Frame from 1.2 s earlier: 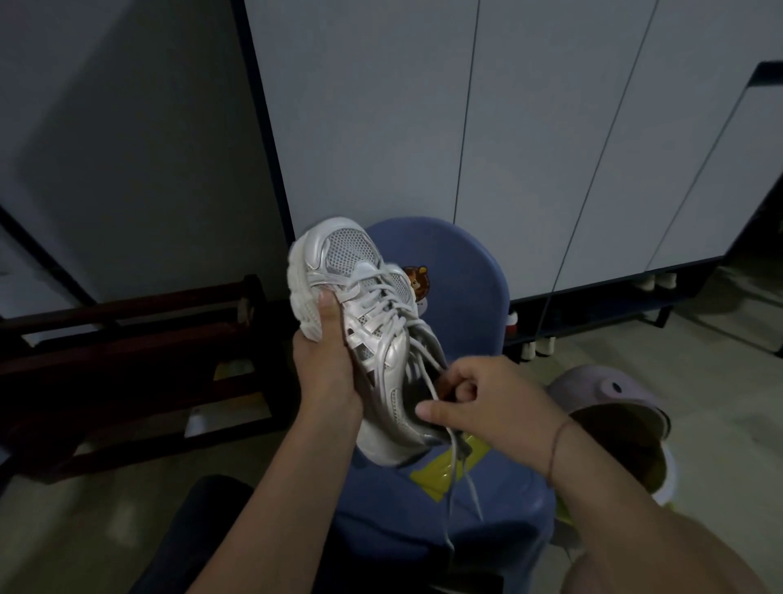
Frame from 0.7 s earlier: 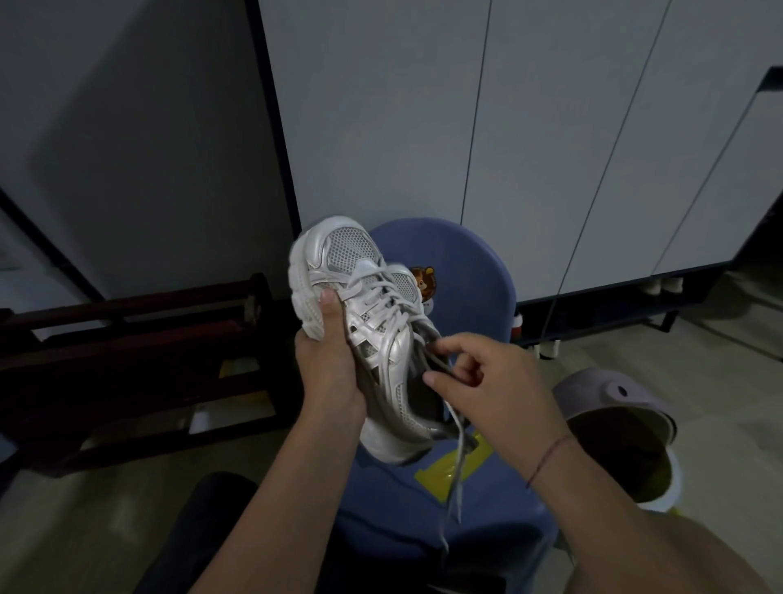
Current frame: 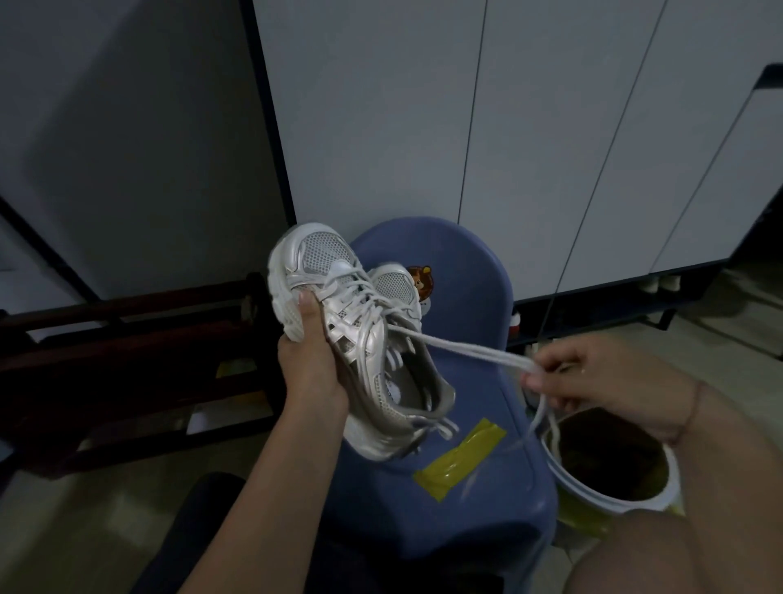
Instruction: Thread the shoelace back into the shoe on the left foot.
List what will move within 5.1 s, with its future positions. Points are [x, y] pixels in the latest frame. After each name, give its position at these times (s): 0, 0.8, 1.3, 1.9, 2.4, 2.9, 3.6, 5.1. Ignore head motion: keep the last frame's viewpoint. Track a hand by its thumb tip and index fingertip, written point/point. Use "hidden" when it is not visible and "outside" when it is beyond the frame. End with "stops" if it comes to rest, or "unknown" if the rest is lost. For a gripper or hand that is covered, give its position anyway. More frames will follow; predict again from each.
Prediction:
white and silver sneaker: [357, 337] [399, 355] [393, 358] [398, 363] [407, 358] [491, 344] [466, 341] [466, 431]
white and silver sneaker: [395, 295] [395, 295] [395, 295] [395, 295] [395, 295] [395, 295] [395, 295] [388, 442]
white shoelace: [459, 348] [437, 275] [421, 359] [420, 382] [422, 364] [504, 350] [472, 353] [467, 405]
left hand: [310, 288]/[325, 301] [363, 296]/[380, 307] [353, 294]/[386, 323] [368, 295]/[390, 328] [370, 291]/[393, 315] [473, 290]/[449, 299] [454, 310]/[477, 324] [385, 399]/[370, 404]
right hand: [519, 383]/[522, 389] [433, 188]/[438, 196] [455, 354]/[459, 353] [421, 395]/[428, 398] [483, 324]/[465, 321] [503, 325]/[492, 314] [459, 332]/[481, 323] [465, 392]/[457, 408]

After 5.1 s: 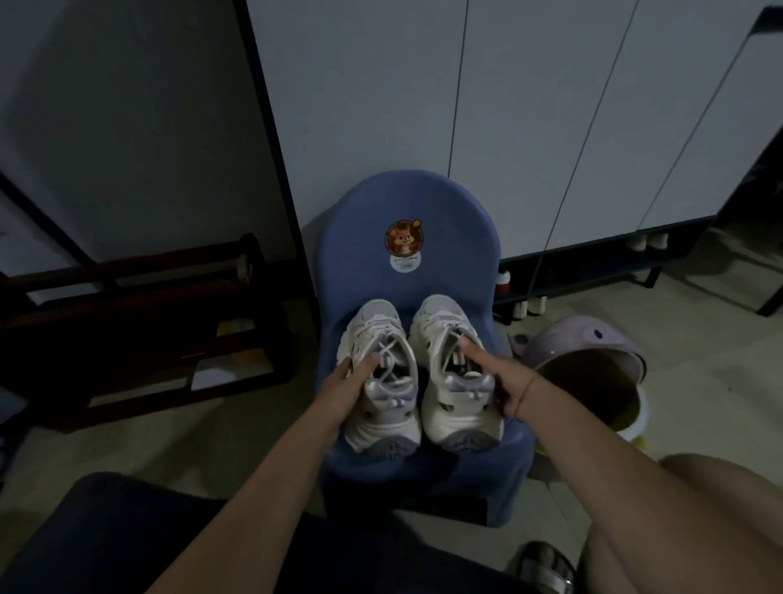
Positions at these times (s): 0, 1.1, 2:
white and silver sneaker: [453, 371] [317, 311] [183, 248]
white and silver sneaker: [379, 376] [183, 318] [123, 257]
white shoelace: [454, 348] [315, 281] [179, 230]
left hand: [377, 343]/[364, 352] [243, 350]/[202, 299] [143, 270]/[117, 253]
right hand: [451, 335]/[445, 353] [296, 354]/[335, 273] [159, 261]/[201, 235]

